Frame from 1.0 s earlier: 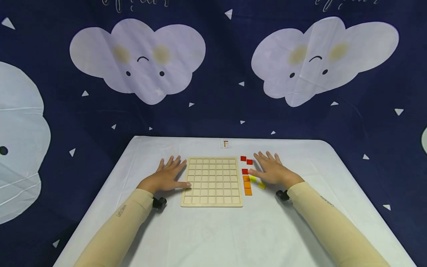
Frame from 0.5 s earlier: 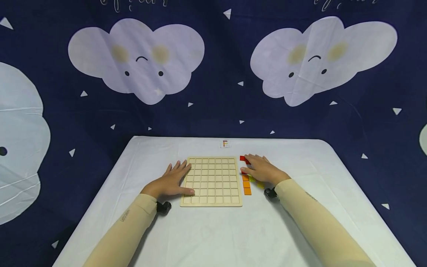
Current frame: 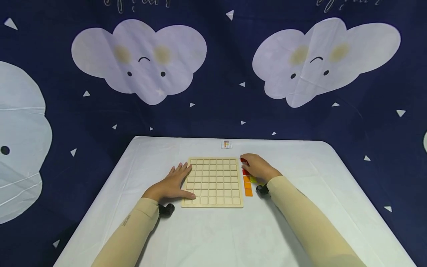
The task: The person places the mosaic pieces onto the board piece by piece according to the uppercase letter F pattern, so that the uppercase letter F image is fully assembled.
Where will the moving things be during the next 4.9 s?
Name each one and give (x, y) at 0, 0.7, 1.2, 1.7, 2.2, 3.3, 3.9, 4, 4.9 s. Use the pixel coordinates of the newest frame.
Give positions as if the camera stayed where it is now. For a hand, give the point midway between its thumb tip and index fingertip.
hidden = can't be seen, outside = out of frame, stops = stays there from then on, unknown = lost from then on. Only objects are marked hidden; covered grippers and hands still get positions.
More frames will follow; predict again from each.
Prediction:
red square tile: (244, 160) (243, 162) (242, 161) (236, 159) (227, 161) (210, 166) (206, 167) stops
right hand: (242, 161) (243, 162) (243, 161) (236, 158) (227, 161) (211, 165) (206, 166) stops

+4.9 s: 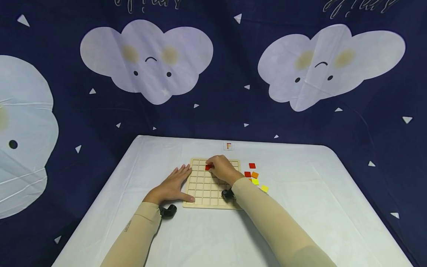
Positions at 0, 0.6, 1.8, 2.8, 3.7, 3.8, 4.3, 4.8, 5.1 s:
red square tile: (252, 165) (252, 165) (252, 166) (251, 164) (229, 160) (226, 162) (217, 166) stops
right hand: (208, 167) (224, 161) (252, 165) (251, 164) (229, 160) (225, 161) (215, 166) stops

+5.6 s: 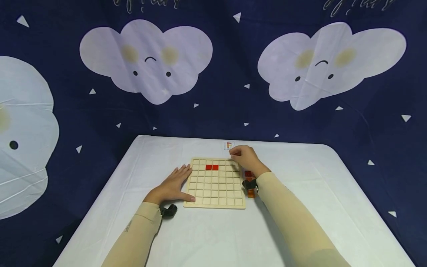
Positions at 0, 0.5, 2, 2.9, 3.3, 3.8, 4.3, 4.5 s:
red square tile: (248, 174) (248, 174) (248, 171) (246, 167) (240, 164) (227, 166) (222, 167) (222, 167)
right hand: (231, 155) (249, 164) (249, 171) (247, 166) (241, 163) (228, 166) (223, 168) (223, 168)

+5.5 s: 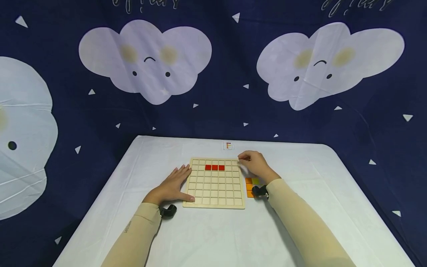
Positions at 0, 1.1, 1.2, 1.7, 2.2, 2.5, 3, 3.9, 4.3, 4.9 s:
orange square tile: hidden (256, 173) (256, 173) (252, 170) (240, 165) (228, 167) (212, 173) (207, 174) stops
right hand: (240, 159) (255, 174) (255, 174) (252, 170) (239, 165) (227, 166) (211, 173) (206, 174) (209, 169) (242, 156)

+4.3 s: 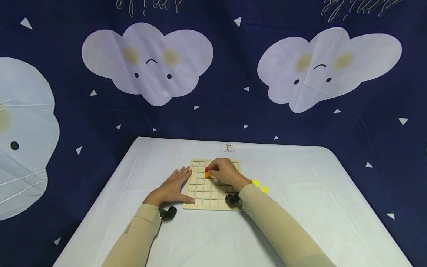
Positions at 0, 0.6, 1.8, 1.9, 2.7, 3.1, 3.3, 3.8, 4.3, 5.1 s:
orange square tile: (249, 182) (249, 182) (249, 182) (249, 182) (248, 178) (244, 174) (241, 172) (232, 170) (219, 173) (208, 181)
right hand: (209, 171) (243, 158) (250, 183) (249, 183) (247, 178) (243, 173) (240, 172) (231, 170) (217, 173) (206, 182)

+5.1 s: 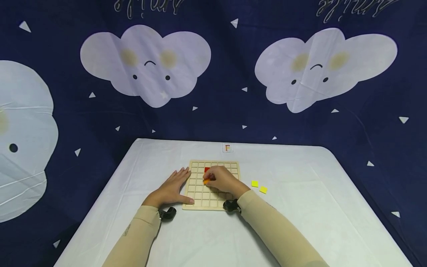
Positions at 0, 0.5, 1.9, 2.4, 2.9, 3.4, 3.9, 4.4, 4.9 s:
right hand: (205, 182) (205, 182) (225, 173) (246, 176) (248, 188) stops

